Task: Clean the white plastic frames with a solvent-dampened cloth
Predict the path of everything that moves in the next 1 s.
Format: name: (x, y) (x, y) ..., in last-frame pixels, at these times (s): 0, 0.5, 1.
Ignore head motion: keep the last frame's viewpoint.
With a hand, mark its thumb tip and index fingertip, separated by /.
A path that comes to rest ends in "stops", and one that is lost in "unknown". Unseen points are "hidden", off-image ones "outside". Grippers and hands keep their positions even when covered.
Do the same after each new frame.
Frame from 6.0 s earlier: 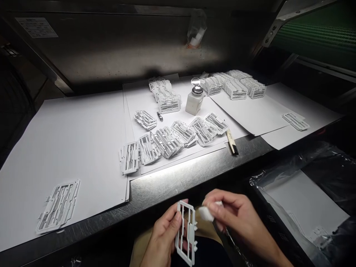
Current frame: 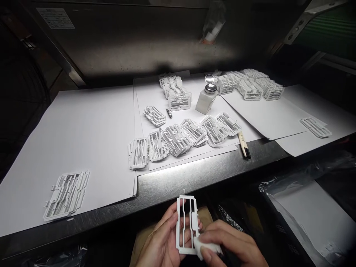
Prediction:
white plastic frame: (187, 225) (194, 230) (191, 237)
left hand: (179, 211)/(185, 200) (188, 216)/(190, 202) (184, 210)/(205, 224)

